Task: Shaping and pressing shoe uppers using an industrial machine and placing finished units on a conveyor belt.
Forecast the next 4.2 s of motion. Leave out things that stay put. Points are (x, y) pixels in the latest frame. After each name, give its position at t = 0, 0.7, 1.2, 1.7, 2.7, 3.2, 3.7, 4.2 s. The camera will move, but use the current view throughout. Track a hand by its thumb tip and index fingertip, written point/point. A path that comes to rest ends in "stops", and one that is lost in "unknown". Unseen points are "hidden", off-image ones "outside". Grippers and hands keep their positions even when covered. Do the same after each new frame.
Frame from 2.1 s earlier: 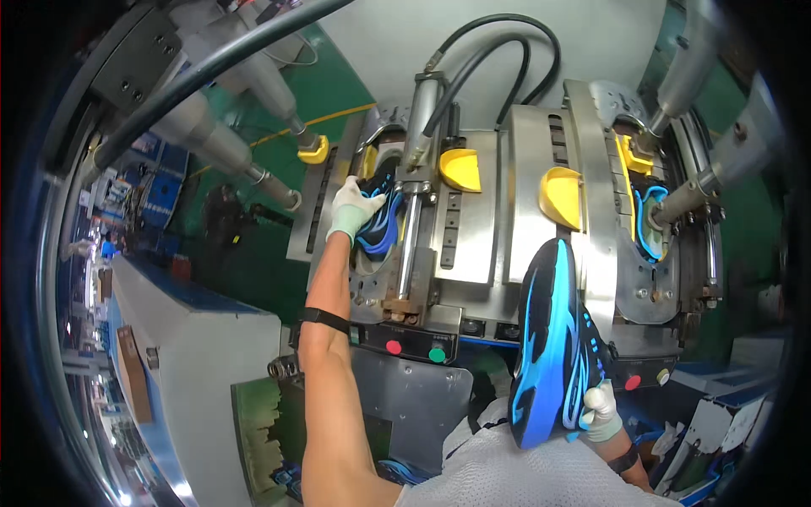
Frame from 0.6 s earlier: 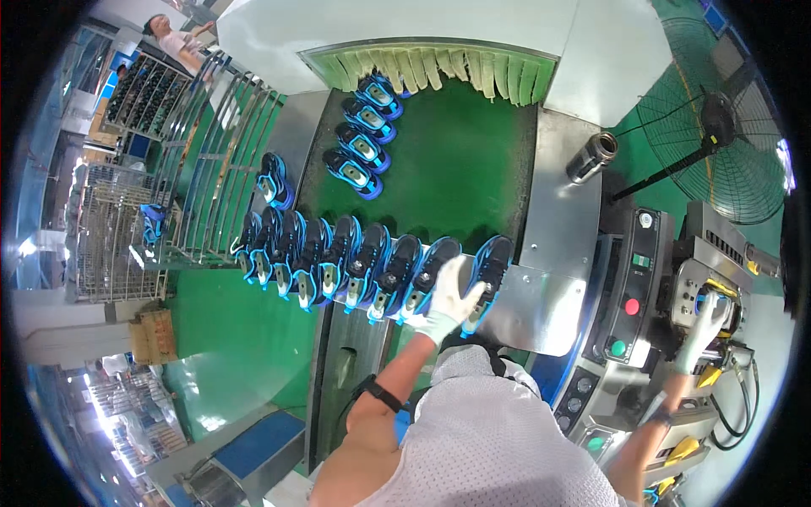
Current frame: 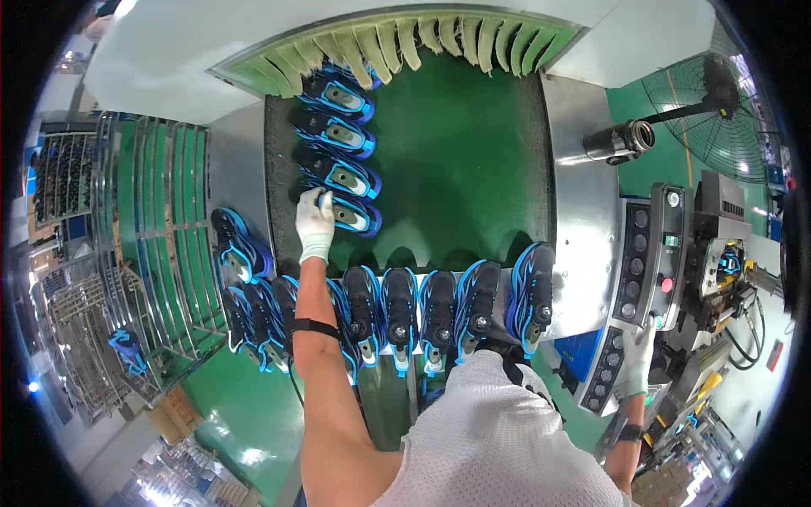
black and blue sneaker: (687, 422) (687, 422) (687, 422) (673, 402) (610, 348) (583, 287) (582, 301) (577, 293)
black and blue sneaker: (343, 213) (666, 406) (658, 486) (621, 493) (666, 403) (678, 416) stops
left hand: (330, 196)/(321, 190) (584, 256)/(575, 276) (658, 458)/(669, 459) (672, 404)/(688, 381) (594, 352)/(596, 316) (564, 316)/(563, 288) (540, 326)/(547, 303) (526, 313)/(513, 274)
right hand: (628, 330)/(650, 313) (565, 381)/(609, 339) (634, 446)/(635, 434) (592, 483)/(594, 473) (666, 395)/(664, 399) (667, 388)/(682, 393) (573, 337)/(601, 322) (551, 307)/(570, 305)

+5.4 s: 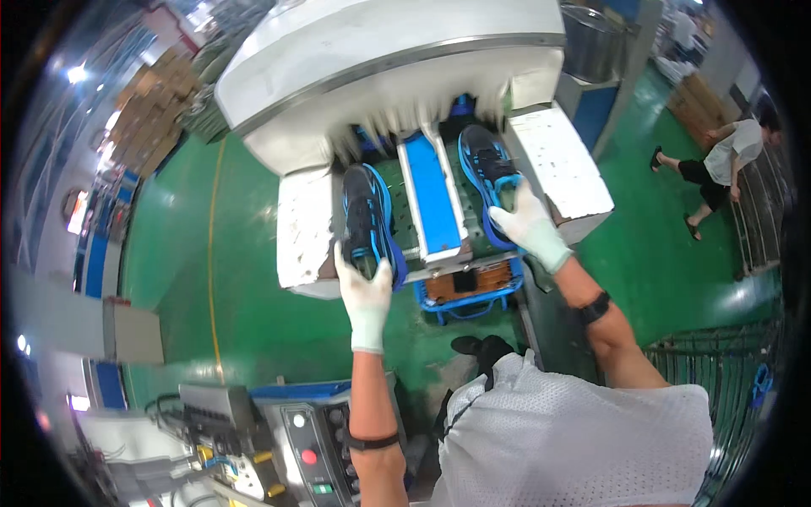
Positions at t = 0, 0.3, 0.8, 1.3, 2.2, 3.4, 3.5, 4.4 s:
black and blue sneaker: (370, 226) (360, 187) hidden hidden hidden hidden hidden hidden
black and blue sneaker: (492, 181) (463, 166) (344, 340) hidden hidden hidden hidden hidden
black and blue sneaker: outside outside outside outside outside outside (299, 504) outside
left hand: (383, 260)/(343, 240) (374, 206)/(340, 197) outside outside outside outside outside (486, 506)/outside
right hand: (495, 208)/(511, 179) (471, 154)/(499, 120) (372, 454)/(358, 458) unknown

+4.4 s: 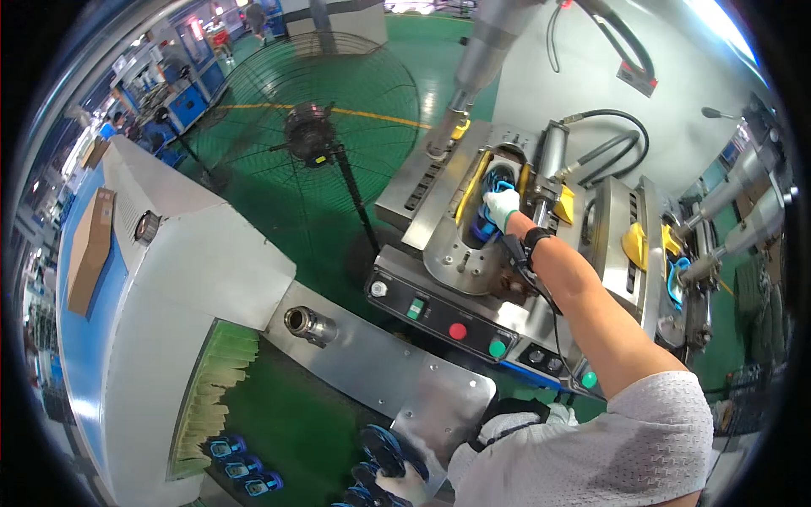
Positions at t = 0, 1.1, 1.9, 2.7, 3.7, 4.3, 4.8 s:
black and blue sneaker: (678, 281) (678, 281) (678, 281) (678, 281) (613, 357) (422, 425) (421, 432)
black and blue sneaker: (495, 203) (487, 183) stops
black and blue sneaker: (260, 485) (260, 485) (286, 493) (624, 427) (668, 323) (642, 289) (660, 281)
left hand: (407, 464)/(380, 465) (292, 493)/(276, 499) (263, 491)/(266, 488) (645, 363)/(654, 338) (577, 377)/(562, 343) (433, 448)/(403, 443) (431, 470)/(403, 461)
right hand: (485, 191)/(490, 191) (495, 334)/(488, 302) (368, 498)/(352, 472) (619, 444)/(615, 424) (672, 316)/(664, 311) (629, 286)/(636, 278) (531, 390)/(538, 355)

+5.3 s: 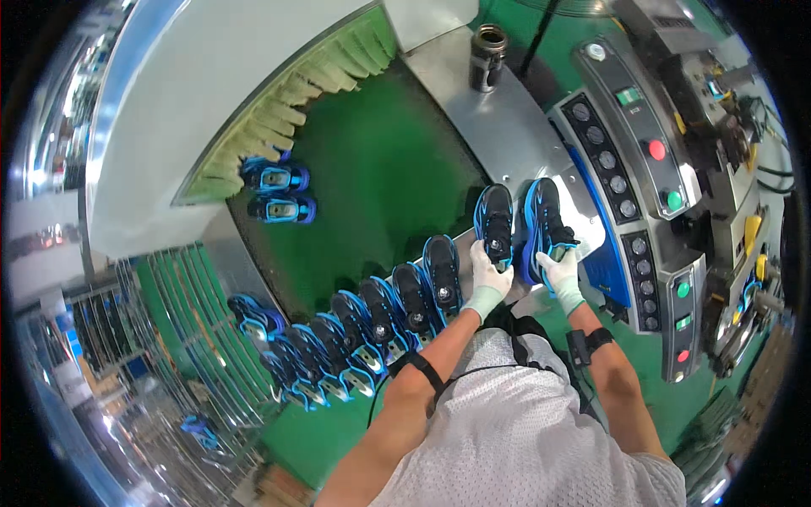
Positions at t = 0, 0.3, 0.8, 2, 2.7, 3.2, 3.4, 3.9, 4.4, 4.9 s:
black and blue sneaker: (494, 228) (562, 255) (619, 450) hidden hidden hidden hidden hidden hidden hidden
black and blue sneaker: (546, 232) (611, 300) (594, 504) hidden hidden hidden hidden hidden hidden hidden
black and blue sneaker: (281, 208) (281, 208) (281, 208) (281, 208) (297, 216) (545, 205) (662, 283) (717, 329) (718, 298) (714, 303)
left hand: (509, 263)/(480, 238) (552, 285)/(545, 255) (611, 436)/(618, 432) (389, 193)/(372, 178) (283, 210)/(280, 210) (559, 226)/(557, 223) (686, 274)/(701, 262) (703, 145)/(702, 118) (681, 90)/(673, 58) (690, 90)/(681, 61)
right hand: (539, 254)/(556, 239) (582, 310)/(584, 309) (573, 481)/(571, 477) (592, 349)/(602, 338) (600, 299)/(607, 287) (543, 252)/(551, 224) (641, 288)/(644, 272) (713, 364)/(711, 334) (714, 340)/(709, 313) (712, 345)/(709, 323)

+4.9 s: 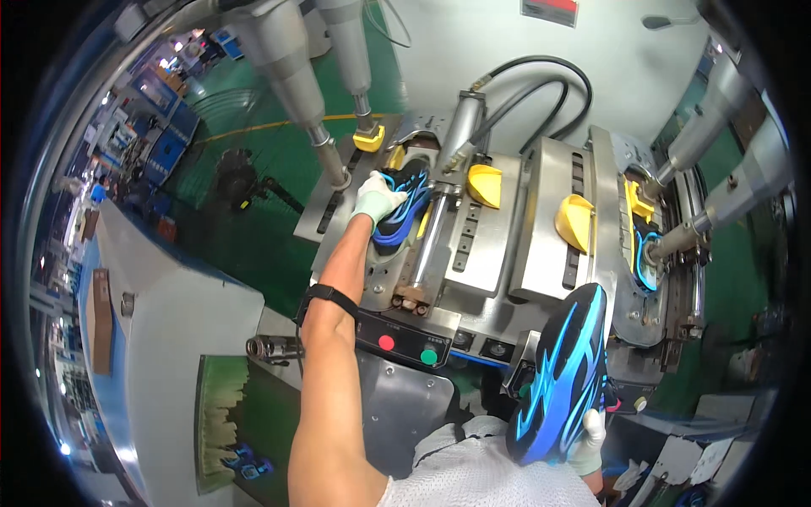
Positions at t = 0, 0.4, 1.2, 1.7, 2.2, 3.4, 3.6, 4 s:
black and blue sneaker: (402, 203) (323, 323) (372, 437) (372, 425) (382, 428) stops
black and blue sneaker: (646, 260) (646, 260) (646, 260) (646, 260) (646, 260) (646, 260) (646, 260) (627, 267)
black and blue sneaker: (561, 376) (438, 276) (383, 224) (383, 192) stops
black and blue sneaker: (253, 466) (253, 466) (253, 466) (253, 466) (253, 466) (464, 443) (571, 440) (632, 445)
left hand: (406, 197)/(381, 179) (335, 346)/(305, 326) (400, 447)/(377, 453) (395, 424)/(373, 429) (288, 487)/(279, 492) (442, 475)/(450, 460) (558, 411)/(565, 379) (628, 271)/(606, 235)
right hand: (586, 416)/(586, 381) (467, 275)/(460, 259) (432, 215)/(435, 214) (382, 307)/(375, 269) (455, 358)/(445, 327) (477, 481)/(483, 453) (584, 474)/(582, 449) (636, 476)/(636, 449)

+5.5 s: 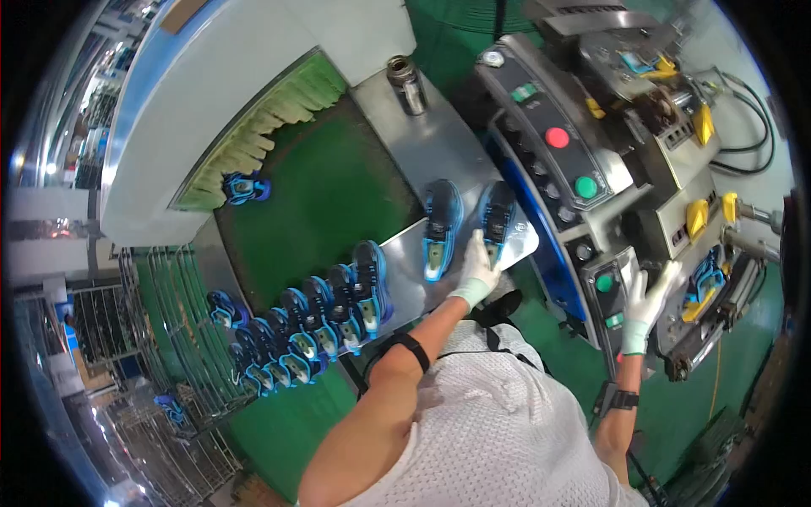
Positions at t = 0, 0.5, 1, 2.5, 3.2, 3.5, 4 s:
black and blue sneaker: (247, 189) (247, 189) (260, 187) (662, 282) (662, 283) (667, 275) (655, 271)
left hand: (501, 262)/(480, 230) (318, 213)/(307, 207) (251, 183)/(248, 184) (511, 206)/(511, 180) (543, 163)/(541, 140) (543, 165)/(538, 138) (565, 135)/(556, 100)
right hand: (641, 277)/(668, 265) (579, 344)/(604, 322) (562, 354)/(582, 342) (648, 338)/(651, 324) (642, 330)/(642, 322) (649, 323)/(646, 314) (641, 323)/(640, 310)

